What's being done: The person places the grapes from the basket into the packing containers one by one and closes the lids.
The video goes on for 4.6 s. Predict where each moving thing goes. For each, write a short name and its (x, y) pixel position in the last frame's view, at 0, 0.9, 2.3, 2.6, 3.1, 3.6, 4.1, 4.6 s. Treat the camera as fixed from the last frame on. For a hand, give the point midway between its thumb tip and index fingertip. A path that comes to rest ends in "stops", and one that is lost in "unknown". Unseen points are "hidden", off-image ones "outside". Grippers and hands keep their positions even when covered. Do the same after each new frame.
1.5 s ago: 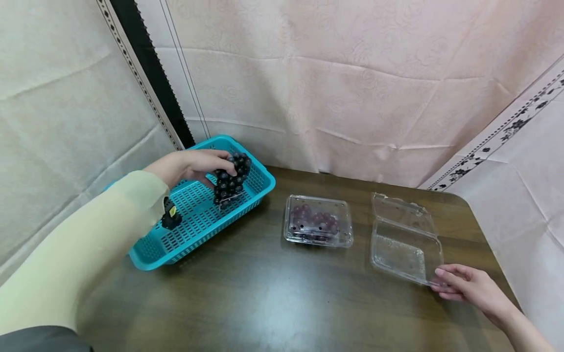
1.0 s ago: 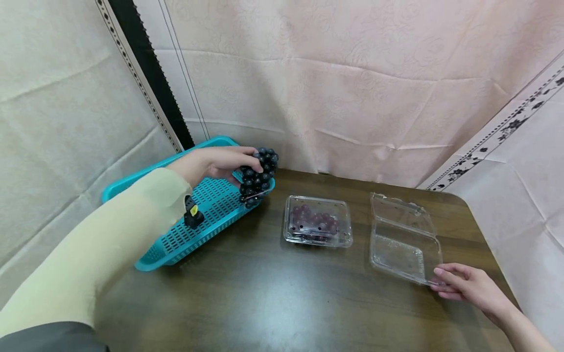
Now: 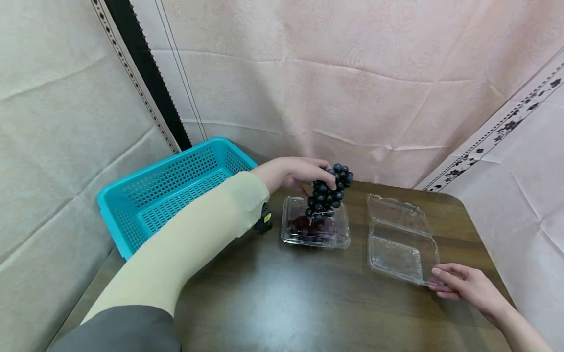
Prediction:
bunch of black grapes: (329, 190) (370, 206) (402, 233) (402, 241) (403, 251) (403, 257) stops
left hand: (332, 184) (372, 199) (407, 224) (407, 233) (406, 250) (407, 255) (410, 262) (408, 257)

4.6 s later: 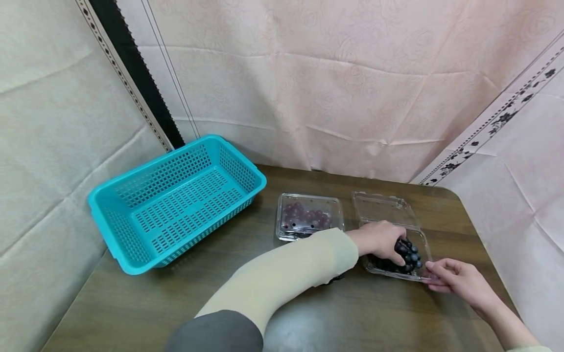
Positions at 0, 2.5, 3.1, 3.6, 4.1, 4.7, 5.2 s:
clear plastic clamshell container: (392, 240) (395, 238) (400, 233) (402, 235) (402, 242) (403, 252) (402, 253)
left hand: (403, 253) (372, 201) (379, 200) (391, 188) (399, 208) (393, 242) (387, 258)
right hand: (425, 270) (426, 272) (426, 271) (426, 272) (426, 271) (432, 266) (449, 263)

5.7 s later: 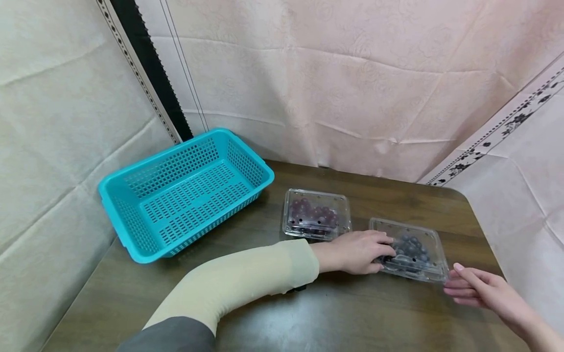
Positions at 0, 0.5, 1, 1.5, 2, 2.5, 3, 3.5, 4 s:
left hand: (388, 261) (387, 262) (387, 262) (380, 251) (370, 266) (376, 268) stops
right hand: (447, 274) (440, 281) stops

